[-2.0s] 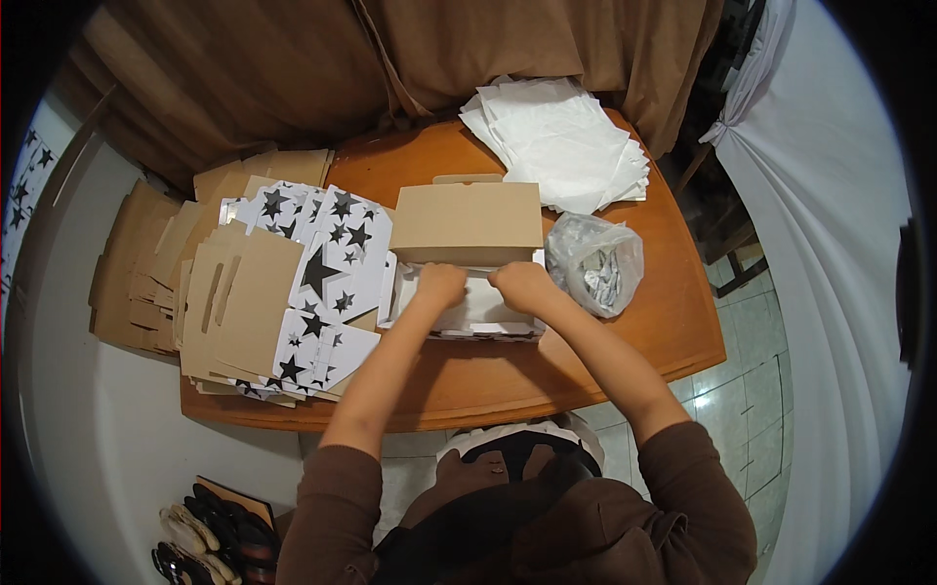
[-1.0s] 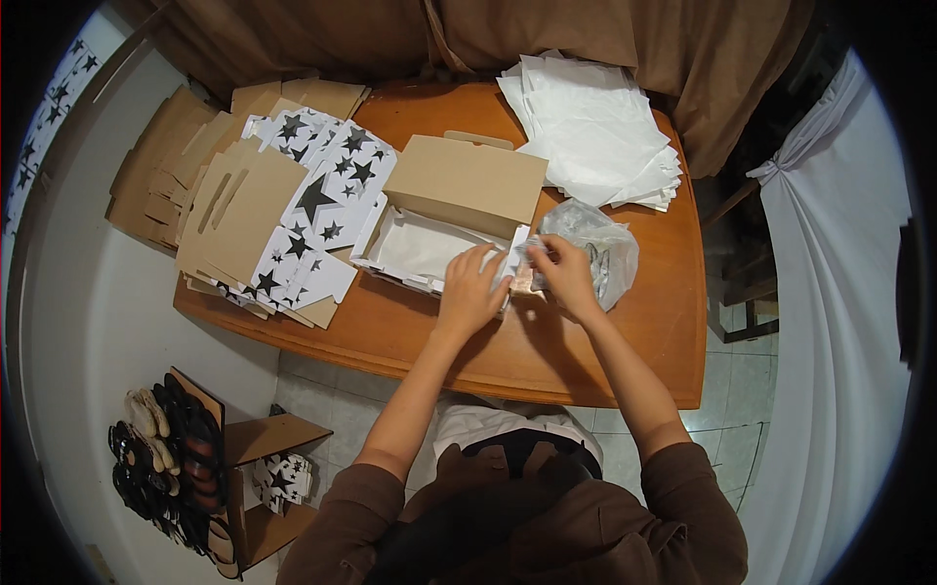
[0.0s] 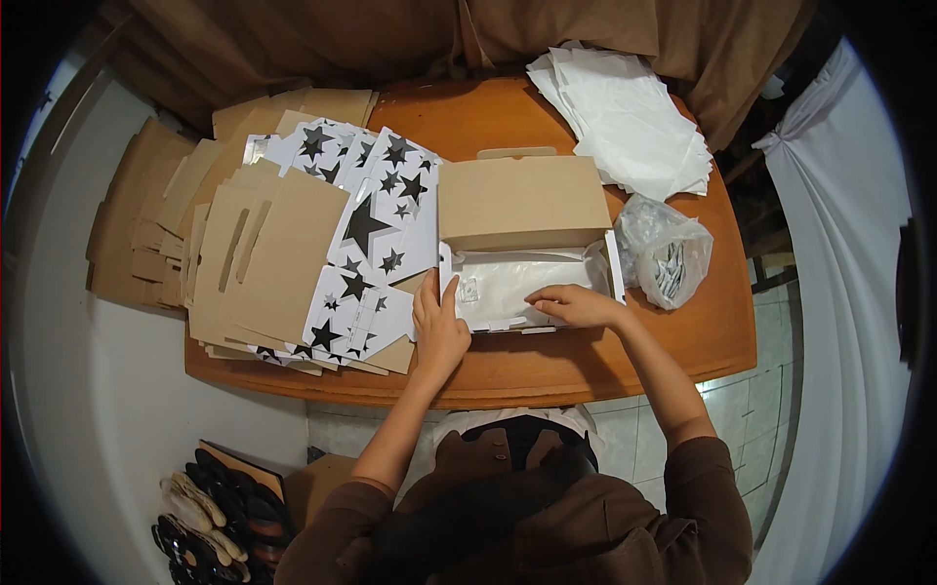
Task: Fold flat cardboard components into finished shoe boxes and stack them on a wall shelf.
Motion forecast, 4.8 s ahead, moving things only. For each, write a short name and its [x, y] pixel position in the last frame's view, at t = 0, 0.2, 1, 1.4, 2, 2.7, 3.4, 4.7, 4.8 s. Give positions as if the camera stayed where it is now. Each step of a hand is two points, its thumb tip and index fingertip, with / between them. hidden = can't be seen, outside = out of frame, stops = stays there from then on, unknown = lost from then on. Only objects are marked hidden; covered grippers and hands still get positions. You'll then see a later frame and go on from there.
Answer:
left hand: [451, 318]/[454, 278] [466, 312]/[477, 279] [487, 287]/[494, 268] [440, 204]/[421, 186] [435, 222]/[442, 201] [462, 308]/[472, 295] [480, 316]/[491, 302] [511, 332]/[520, 319] [511, 330]/[521, 316]
right hand: [537, 308]/[529, 303] [525, 324]/[514, 316] [542, 315]/[532, 318] [578, 183]/[589, 156] [628, 182]/[617, 169] [569, 314]/[546, 297] [564, 323]/[556, 306] [547, 333]/[541, 321] [547, 331]/[541, 319]

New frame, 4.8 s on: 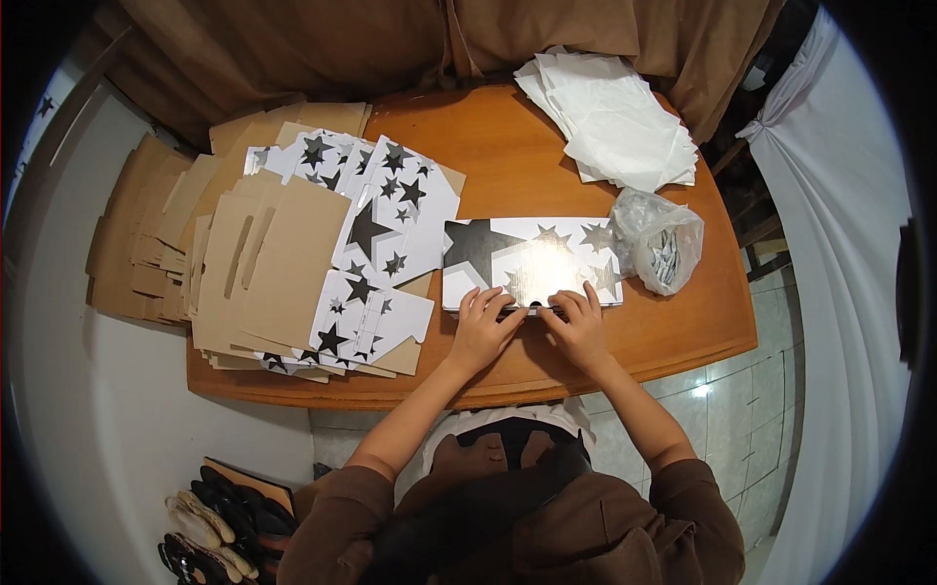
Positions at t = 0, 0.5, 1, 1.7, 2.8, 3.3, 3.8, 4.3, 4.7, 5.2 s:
star-patterned shoe box: [533, 265] [532, 266] [532, 265] [531, 265] [528, 265] [539, 273] [557, 269] [575, 273] [585, 248] [475, 266]
left hand: [516, 324]/[524, 309] [517, 320]/[521, 315] [522, 314]/[527, 295] [528, 311]/[529, 282] [546, 312]/[533, 281] [523, 316]/[531, 286] [498, 328]/[493, 288] [541, 359]/[512, 275] [545, 303]/[593, 235] [492, 356]/[530, 298]
right hand: [551, 323]/[544, 311] [548, 325]/[543, 313] [548, 320]/[547, 313] [551, 313]/[543, 276] [561, 240]/[556, 218] [586, 268]/[590, 247] [610, 328]/[618, 303] [603, 336]/[633, 274] [610, 301]/[614, 226] [562, 318]/[514, 273]

